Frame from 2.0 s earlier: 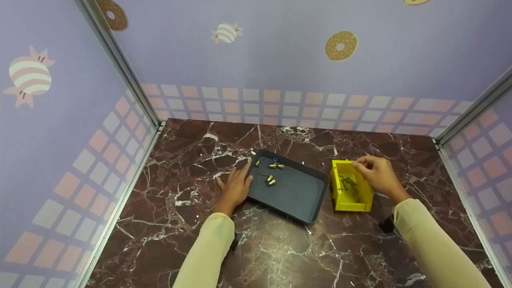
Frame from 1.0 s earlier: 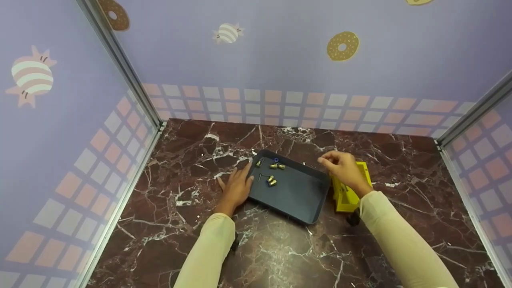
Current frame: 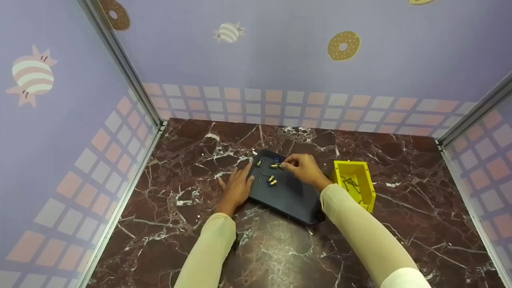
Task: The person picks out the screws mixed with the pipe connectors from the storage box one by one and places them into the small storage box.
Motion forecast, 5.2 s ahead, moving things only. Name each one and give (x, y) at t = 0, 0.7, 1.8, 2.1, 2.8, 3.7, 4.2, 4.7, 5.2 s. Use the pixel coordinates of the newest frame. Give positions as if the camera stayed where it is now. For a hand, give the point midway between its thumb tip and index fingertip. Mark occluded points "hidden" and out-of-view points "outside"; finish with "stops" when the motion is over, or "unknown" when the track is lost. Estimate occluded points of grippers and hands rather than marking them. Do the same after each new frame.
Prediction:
thin dark metal screw: (266, 176) (266, 176) hidden hidden (267, 176) (275, 167) (287, 164) (306, 160) (327, 161)
right hand: (279, 162) (267, 167) (264, 171) (264, 172) (266, 173) (276, 165) (288, 161) (308, 158) (329, 159)

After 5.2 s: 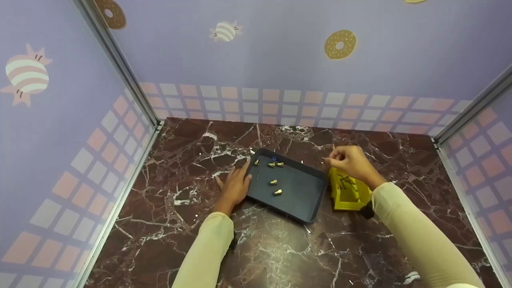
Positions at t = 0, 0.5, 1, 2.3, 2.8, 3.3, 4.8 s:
thin dark metal screw: (324, 159) (343, 164) (350, 165) hidden hidden hidden hidden
right hand: (326, 158) (342, 161) (349, 164) (349, 166) (337, 165) (314, 161) (259, 164)

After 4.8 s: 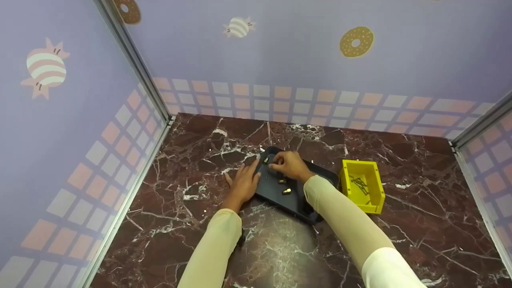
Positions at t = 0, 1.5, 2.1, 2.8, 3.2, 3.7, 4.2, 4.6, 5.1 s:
small silver metal screw: hidden hidden (266, 167) (271, 162) (293, 155) (331, 149) (356, 159) (357, 161) hidden
right hand: (268, 162) (266, 159) (268, 165) (272, 160) (294, 153) (332, 150) (357, 158) stops

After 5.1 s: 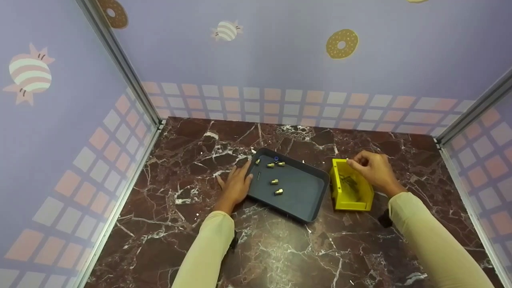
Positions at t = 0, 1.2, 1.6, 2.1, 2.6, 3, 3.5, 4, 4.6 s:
right hand: (348, 160) (287, 156) (269, 160) (257, 167) (256, 173) (256, 172) (258, 174) (260, 174) (268, 168)

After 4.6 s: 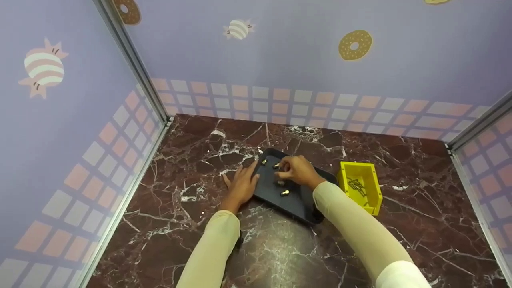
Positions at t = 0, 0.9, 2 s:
thin dark metal screw: (275, 174) (330, 158) (360, 168)
right hand: (275, 168) (329, 156) (359, 163)

